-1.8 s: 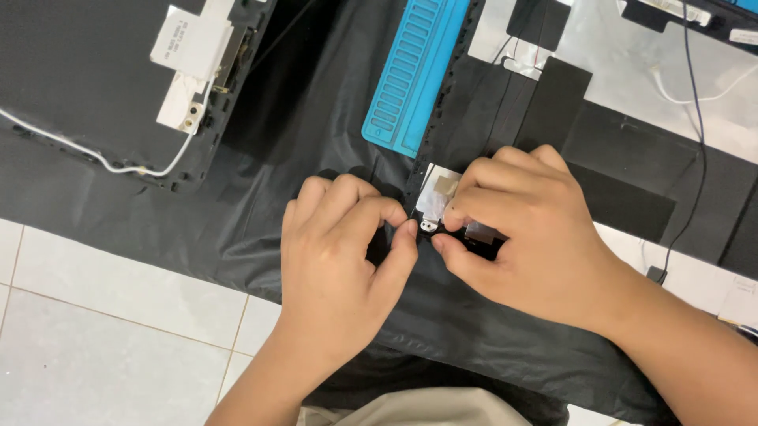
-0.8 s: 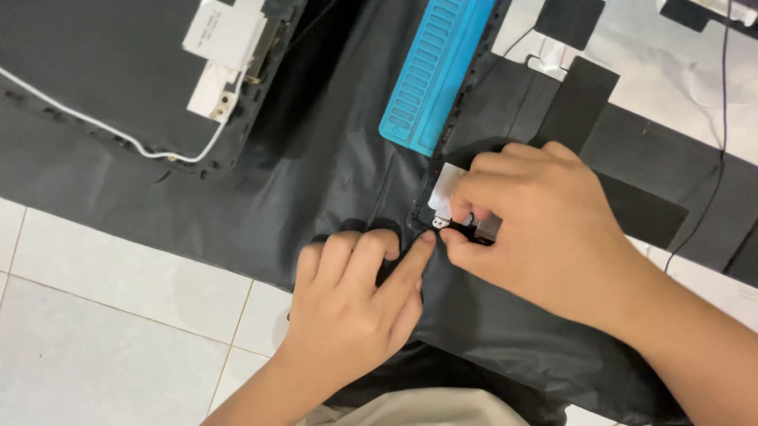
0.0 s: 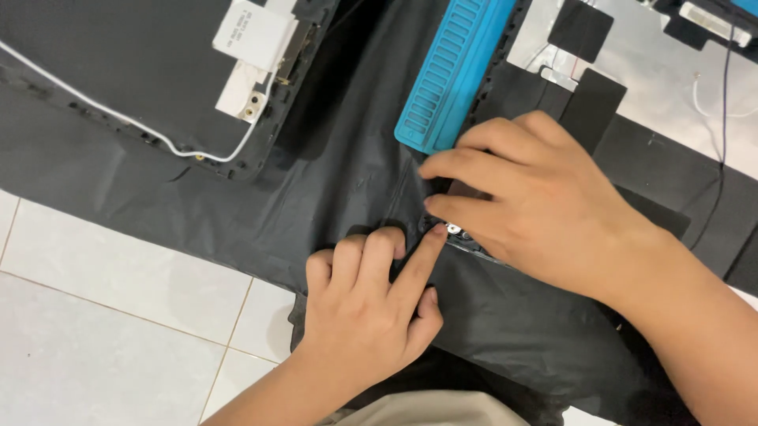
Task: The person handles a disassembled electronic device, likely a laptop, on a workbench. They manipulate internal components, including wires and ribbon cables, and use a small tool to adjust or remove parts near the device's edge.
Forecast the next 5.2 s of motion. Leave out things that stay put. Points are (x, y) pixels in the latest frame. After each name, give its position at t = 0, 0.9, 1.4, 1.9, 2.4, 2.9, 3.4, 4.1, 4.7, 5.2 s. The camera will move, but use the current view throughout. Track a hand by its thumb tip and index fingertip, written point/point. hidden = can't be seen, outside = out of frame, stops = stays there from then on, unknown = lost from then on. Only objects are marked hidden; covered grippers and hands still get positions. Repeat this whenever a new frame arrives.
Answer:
thin black antenna wire: (541, 95) (553, 59) (569, 50) (582, 48) (574, 47) (574, 45) (578, 53) (547, 52) stops
left hand: (429, 290)/(437, 228) (434, 289)/(434, 225) (436, 290)/(437, 227) (434, 290)/(440, 243) (434, 292)/(439, 242) (435, 293)/(440, 240) (430, 296)/(426, 240) (446, 284)/(435, 230) (437, 245)/(434, 207) (432, 244)/(434, 211)
right hand: (467, 218)/(439, 205) (463, 187)/(460, 156) (483, 189)/(482, 177) (475, 214)/(482, 202) (490, 203)/(472, 185) (477, 218)/(475, 204) (479, 212)/(470, 193) (462, 210)/(465, 201) (469, 210)/(467, 198) (471, 205)/(464, 198)

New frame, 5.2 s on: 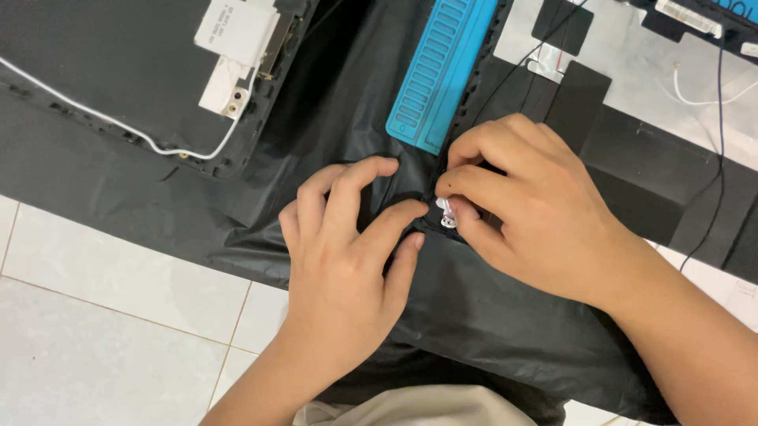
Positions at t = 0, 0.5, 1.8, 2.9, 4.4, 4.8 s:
thin black antenna wire: (525, 58) (521, 56) (620, 78) (635, 79) (621, 79) (631, 79)
left hand: (416, 243)/(419, 210) (418, 251)/(418, 210) (428, 262)/(419, 215) (425, 286)/(427, 246) (436, 283)/(403, 222) (432, 282)/(406, 223)
right hand: (455, 203)/(448, 197) (453, 212)/(439, 206) (476, 218)/(454, 200) (443, 224)/(449, 214) (451, 215)/(433, 211) (460, 233)/(443, 224)

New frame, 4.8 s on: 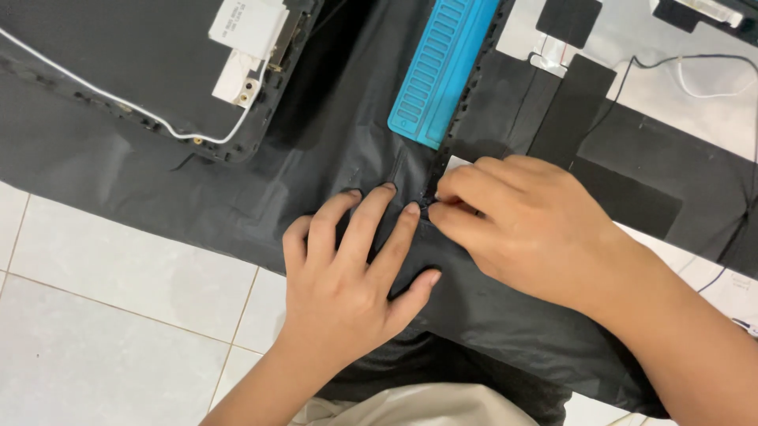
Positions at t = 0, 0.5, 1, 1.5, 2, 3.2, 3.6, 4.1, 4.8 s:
thin black antenna wire: (628, 69) (627, 71) (615, 79) (620, 71) (627, 69) (632, 78) (617, 74) (616, 79) (632, 85)
left hand: (433, 268)/(408, 210) (429, 264)/(408, 211) (421, 258)/(416, 212) (422, 258)/(410, 215) (430, 263)/(408, 215) (433, 264)/(410, 211) (423, 263)/(415, 212) (430, 272)/(414, 211) (430, 269)/(412, 211)
right hand: (461, 220)/(444, 211) (456, 225)/(437, 204) (463, 214)/(445, 200) (459, 212)/(439, 202) (456, 225)/(434, 201) (459, 219)/(438, 202) (457, 219)/(439, 202) (456, 223)/(438, 199) (459, 236)/(442, 217)

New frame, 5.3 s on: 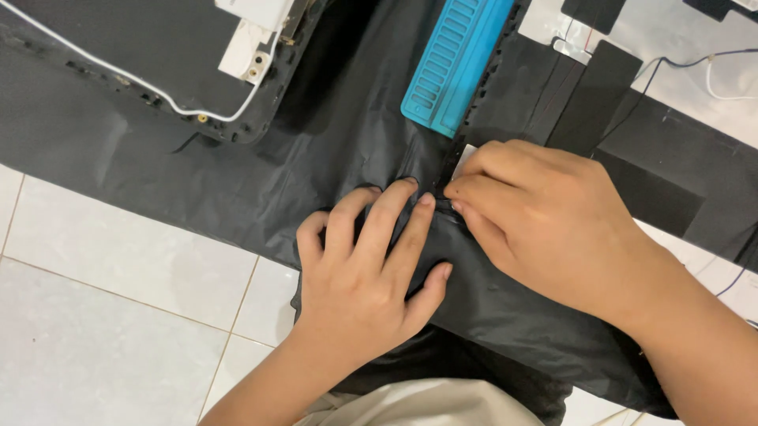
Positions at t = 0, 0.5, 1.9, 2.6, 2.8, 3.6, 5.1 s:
thin black antenna wire: (660, 60) (662, 60) (676, 58) (678, 63) (679, 64) (671, 68) (666, 72)
right hand: (459, 207)/(457, 200) (470, 206)/(467, 193) (468, 206)/(468, 196) (467, 197)/(469, 191) (466, 200)/(471, 196) (468, 178)/(480, 166) (470, 167)/(481, 164)

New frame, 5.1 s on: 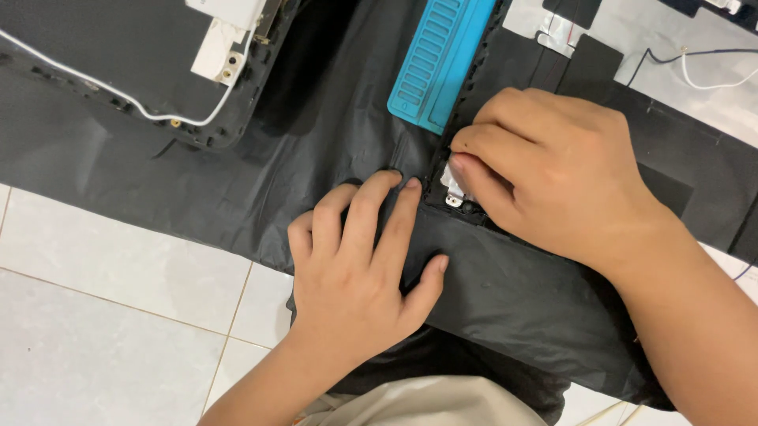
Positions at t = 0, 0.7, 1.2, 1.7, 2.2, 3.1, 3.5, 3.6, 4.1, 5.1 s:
thin black antenna wire: (648, 51) (645, 33) (653, 39) (691, 25) (678, 26) (655, 50) (647, 62) (647, 65) (641, 66) (639, 71)
left hand: (440, 253)/(411, 185) (435, 253)/(419, 189) (435, 256)/(412, 193) (438, 254)/(425, 198) (442, 257)/(432, 200) (449, 240)/(434, 174) (451, 239)/(437, 165) (450, 240)/(436, 164) (451, 240)/(436, 161) (461, 215)/(444, 132)
right hand: (454, 157)/(465, 153) (454, 173)/(458, 167) (449, 172)/(468, 166) (459, 174)/(472, 172) (478, 164)/(474, 160) (454, 145)/(470, 137) (457, 143)/(471, 136) (452, 141)/(471, 132) (456, 124)/(468, 119) (472, 119)/(474, 113)

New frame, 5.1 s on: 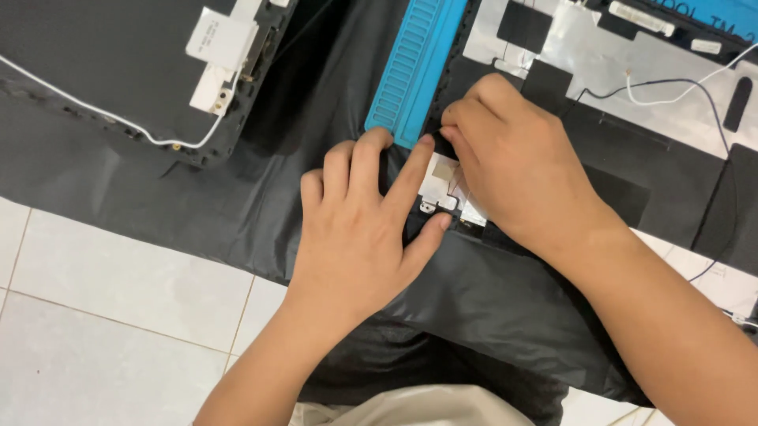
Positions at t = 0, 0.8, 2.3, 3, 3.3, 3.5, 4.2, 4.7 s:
thin black antenna wire: (586, 90) (577, 77) (580, 71) (614, 88) (620, 92) (624, 92) (599, 86) (627, 86)
left hand: (440, 220)/(422, 143) (449, 228)/(427, 143) (444, 226)/(419, 144) (445, 225)/(422, 143) (445, 227)/(421, 143) (444, 226)/(420, 143) (452, 192)/(431, 100) (457, 175)/(452, 88)
right hand: (448, 133)/(449, 128) (443, 121)/(447, 113) (448, 109)/(458, 102) (452, 93)/(465, 83) (458, 97)/(472, 82) (463, 93)/(475, 85) (451, 85)/(459, 81) (464, 82)/(472, 70)

